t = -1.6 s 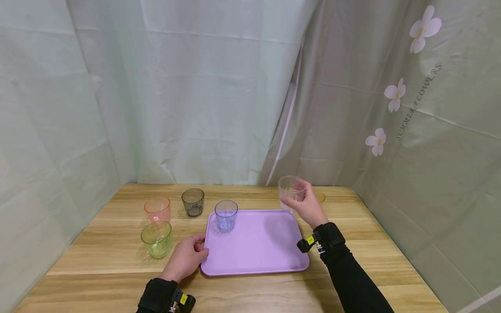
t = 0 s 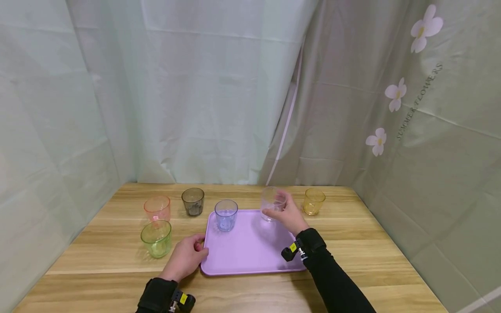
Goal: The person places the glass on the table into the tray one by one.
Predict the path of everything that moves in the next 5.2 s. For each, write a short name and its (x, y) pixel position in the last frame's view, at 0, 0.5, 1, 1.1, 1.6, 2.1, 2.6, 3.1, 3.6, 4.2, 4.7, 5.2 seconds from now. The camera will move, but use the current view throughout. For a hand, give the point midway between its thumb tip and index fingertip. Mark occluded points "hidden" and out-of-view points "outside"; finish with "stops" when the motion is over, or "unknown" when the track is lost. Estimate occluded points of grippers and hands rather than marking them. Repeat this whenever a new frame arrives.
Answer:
clear colorless glass: (272, 204) (265, 208) (260, 211) (259, 212) (257, 213) stops
right hand: (263, 201) (255, 206) (250, 209) (249, 209) (247, 210) (246, 210) (248, 210) (251, 206) (255, 201) (262, 194) (274, 184) (284, 181)

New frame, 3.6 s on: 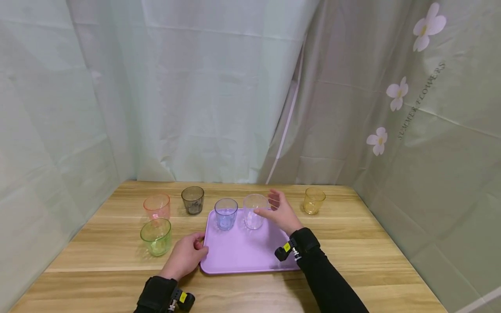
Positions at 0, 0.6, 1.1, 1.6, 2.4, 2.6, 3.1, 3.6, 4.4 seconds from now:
right hand: (255, 200) (262, 193) (274, 183) (284, 180) (304, 176) (309, 176) (318, 179) (321, 184) unknown

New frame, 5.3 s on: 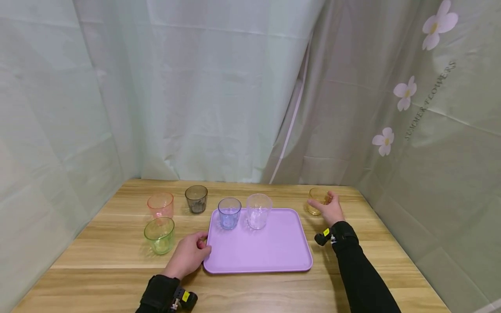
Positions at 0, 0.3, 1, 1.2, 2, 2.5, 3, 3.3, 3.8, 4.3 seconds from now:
yellow glass: (317, 201) (317, 201) (318, 201) (318, 201) (318, 200) (318, 198) (319, 195) (318, 193) (317, 190) (314, 189)
right hand: (312, 196) (311, 198) (310, 198) (311, 198) (312, 197) (313, 195) (313, 191) (312, 190) (310, 187) (308, 185)

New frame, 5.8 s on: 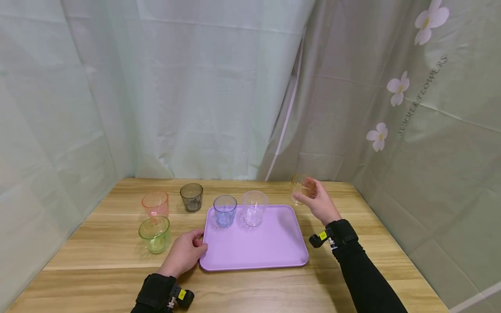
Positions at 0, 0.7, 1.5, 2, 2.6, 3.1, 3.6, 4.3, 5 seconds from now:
yellow glass: (301, 190) (296, 195) (289, 202) (286, 206) stops
right hand: (292, 187) (287, 191) (279, 200) (277, 204) (276, 206) (275, 207) (275, 207) (278, 207) (291, 207)

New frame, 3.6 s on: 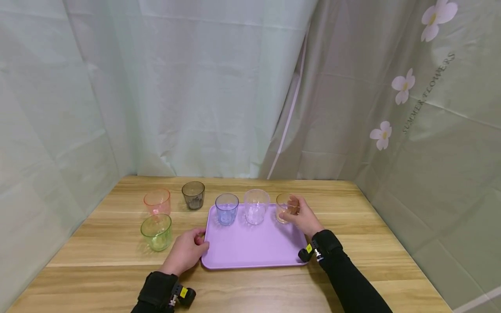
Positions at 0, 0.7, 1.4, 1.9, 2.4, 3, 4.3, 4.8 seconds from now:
left hand: (197, 239) (198, 238) (198, 239) (195, 237) (196, 228) (174, 210) (142, 223) (148, 225)
right hand: (277, 206) (280, 206) (293, 206) (295, 215) (294, 232) (294, 238) (293, 237) unknown

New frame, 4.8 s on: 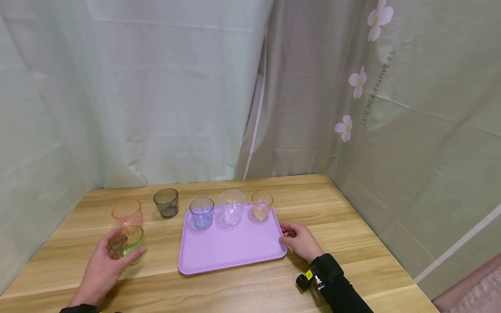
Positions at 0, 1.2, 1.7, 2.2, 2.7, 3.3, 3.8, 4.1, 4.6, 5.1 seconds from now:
green glass: (129, 244) (137, 239) (145, 234) (153, 231) (163, 227) (177, 226) (188, 227) (196, 229) (205, 232) (215, 233)
left hand: (119, 238) (133, 236) (142, 229) (150, 227) (161, 223) (174, 223) (184, 224) (191, 227) (202, 230) (211, 231)

